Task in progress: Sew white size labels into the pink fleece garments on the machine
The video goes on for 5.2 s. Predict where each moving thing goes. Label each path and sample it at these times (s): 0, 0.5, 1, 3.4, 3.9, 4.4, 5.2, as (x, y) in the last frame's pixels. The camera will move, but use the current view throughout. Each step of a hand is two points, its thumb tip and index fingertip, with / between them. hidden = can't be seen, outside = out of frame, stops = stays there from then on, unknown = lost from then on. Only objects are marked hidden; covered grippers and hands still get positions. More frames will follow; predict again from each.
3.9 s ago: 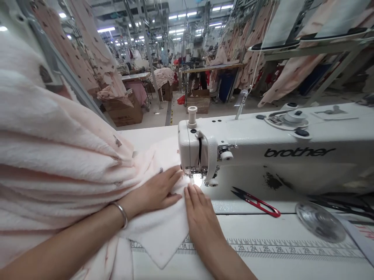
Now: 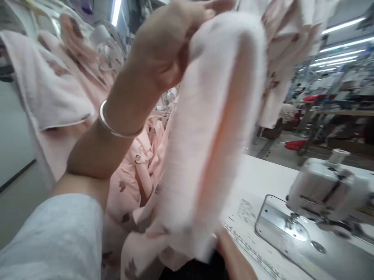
pink fleece garment: hidden (256, 202) (193, 161) (226, 162) (226, 162) (226, 162) (216, 157)
white size label: hidden hidden hidden (248, 107) (297, 221) (300, 216) (283, 209)

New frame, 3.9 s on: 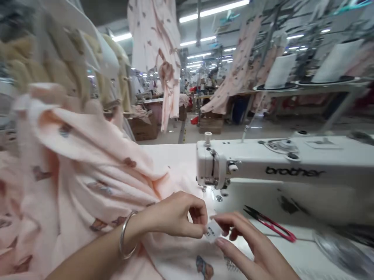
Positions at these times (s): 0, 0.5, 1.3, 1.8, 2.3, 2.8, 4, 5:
pink fleece garment: (99, 183) (99, 183) (122, 190) (125, 188) (129, 190) (128, 191) (128, 189) (129, 186)
white size label: (213, 230) (212, 217) (202, 198) (210, 211) (207, 209) (207, 209) (207, 209) (204, 198)
left hand: (201, 233)/(204, 231) (215, 214)/(206, 216) (199, 202)/(200, 204) (208, 206)/(204, 209) (206, 205)/(203, 209) (205, 205)/(202, 209) (197, 232)/(209, 215) (196, 218)/(205, 203)

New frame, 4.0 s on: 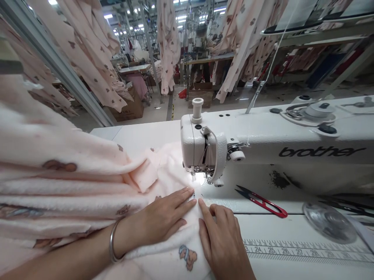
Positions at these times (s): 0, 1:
white size label: (196, 195) (192, 184)
left hand: (185, 222)/(198, 202) (183, 207)/(193, 189)

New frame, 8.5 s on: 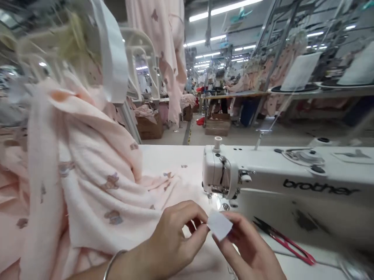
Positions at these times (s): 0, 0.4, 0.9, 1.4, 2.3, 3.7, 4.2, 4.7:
pink fleece garment: (102, 187) (102, 187) (102, 187) (102, 187) (120, 197) (126, 197) (127, 197) (126, 193)
white size label: (220, 225) (198, 239) (202, 236) (202, 219) (212, 215) (213, 218) (212, 216) (211, 209)
left hand: (206, 227)/(208, 232) (197, 225)/(192, 238) (201, 231)/(196, 231) (203, 217)/(197, 220) (210, 210)/(206, 213) (200, 239)/(214, 223) (201, 238)/(214, 222) (199, 230)/(210, 215)
right hand: (220, 231)/(217, 229) (221, 245)/(202, 231) (207, 233)/(210, 249) (223, 247)/(221, 247) (217, 237)/(216, 222) (218, 238)/(215, 221) (218, 238)/(217, 221) (235, 220)/(218, 205)

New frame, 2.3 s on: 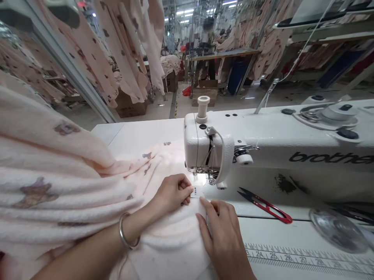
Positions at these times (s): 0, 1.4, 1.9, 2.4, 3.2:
pink fleece garment: (88, 191) (97, 189) (98, 188) (96, 185) (94, 186)
white size label: (197, 192) (198, 195) (197, 194) (196, 185) (194, 181)
left hand: (195, 188)/(191, 191) (185, 219)/(199, 200) (186, 217)/(200, 199) (184, 209)/(195, 192) (183, 202)/(196, 186)
right hand: (202, 214)/(202, 199) (203, 214)/(201, 197) (203, 215)/(202, 198) (221, 193)/(204, 180) (215, 202)/(196, 184)

